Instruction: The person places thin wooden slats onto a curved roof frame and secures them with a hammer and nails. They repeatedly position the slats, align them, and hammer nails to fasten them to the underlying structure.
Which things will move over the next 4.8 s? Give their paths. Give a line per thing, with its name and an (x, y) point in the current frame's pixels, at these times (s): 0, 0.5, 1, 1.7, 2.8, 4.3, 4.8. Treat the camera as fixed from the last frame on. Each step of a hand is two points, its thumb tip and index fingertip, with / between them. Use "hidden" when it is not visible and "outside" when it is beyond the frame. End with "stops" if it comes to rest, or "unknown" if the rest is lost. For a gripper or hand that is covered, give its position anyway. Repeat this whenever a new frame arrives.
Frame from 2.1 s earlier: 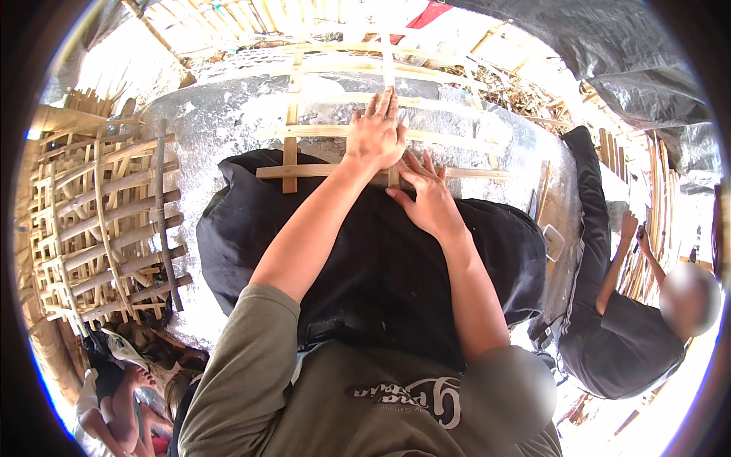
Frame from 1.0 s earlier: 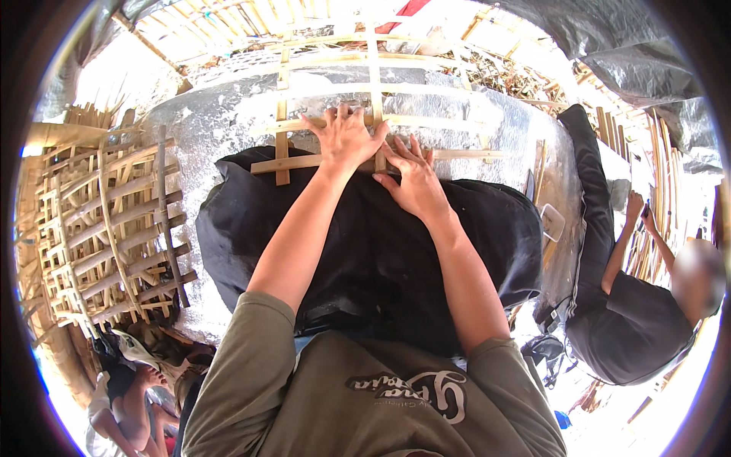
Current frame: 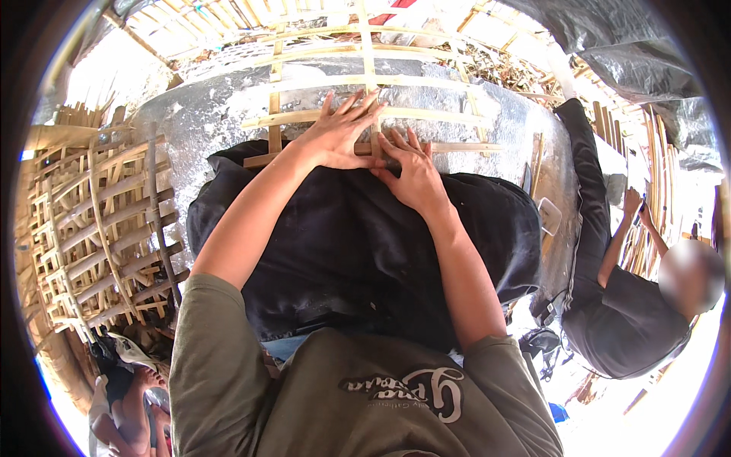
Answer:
thin bamboo slat: (368, 58) (369, 60) (369, 61) hidden (372, 74) stops
right hand: (373, 173)/(380, 136) (376, 173)/(382, 135) (435, 144)/(461, 101) (567, 233)/(577, 219) (547, 251)/(553, 249) (547, 212)/(548, 208) (548, 215)/(546, 208)

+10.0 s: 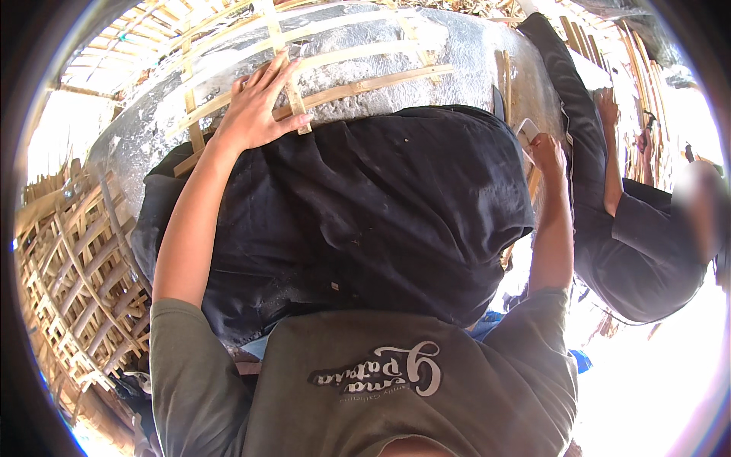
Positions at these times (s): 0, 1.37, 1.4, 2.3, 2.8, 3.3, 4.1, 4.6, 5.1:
small metal nail: hidden (546, 106) (546, 102) (306, 96) stops
right hand: (535, 144)/(533, 143) (556, 109)/(554, 96) (557, 106)/(555, 93) (308, 96)/(309, 93) (310, 94)/(311, 92) (311, 94)/(311, 91) (311, 95)/(312, 93) stops

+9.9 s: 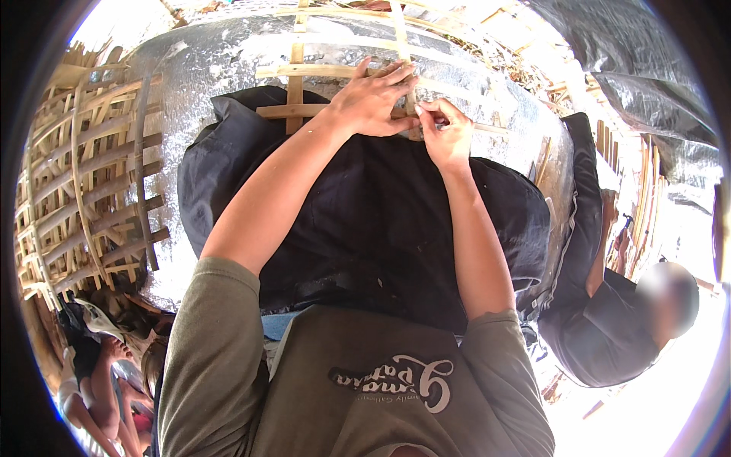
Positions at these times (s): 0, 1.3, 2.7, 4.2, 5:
small metal nail: (417, 107) (413, 107) (416, 111) (398, 109) (401, 110)
right hand: (420, 107)/(422, 107) (420, 109)/(420, 108) (432, 119)/(423, 105) (504, 257)/(514, 249) (518, 252)/(518, 257)

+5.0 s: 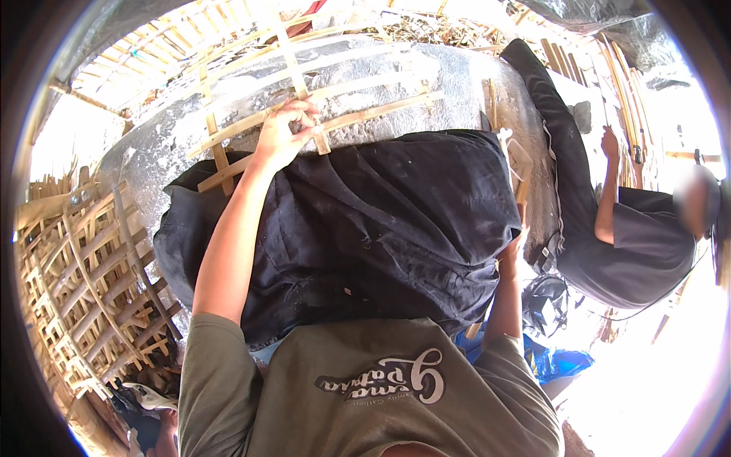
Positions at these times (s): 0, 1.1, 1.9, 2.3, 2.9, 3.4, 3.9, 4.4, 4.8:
wooden-handled hammer: (522, 194) (362, 79) (343, 91) stops
small metal nail: (316, 128) (324, 126) stops
left hand: (318, 129)/(310, 130) (323, 129)/(316, 130) (324, 129)/(318, 127) (323, 129)/(318, 126) (330, 139)/(326, 115) (332, 138)/(321, 98) (331, 137)/(323, 99) (331, 137)/(324, 99) (331, 134)/(320, 116)
right hand: (504, 207)/(507, 212) (342, 98)/(345, 104) (323, 124)/(331, 123) (322, 127)/(329, 125) (324, 125)/(329, 123) stops

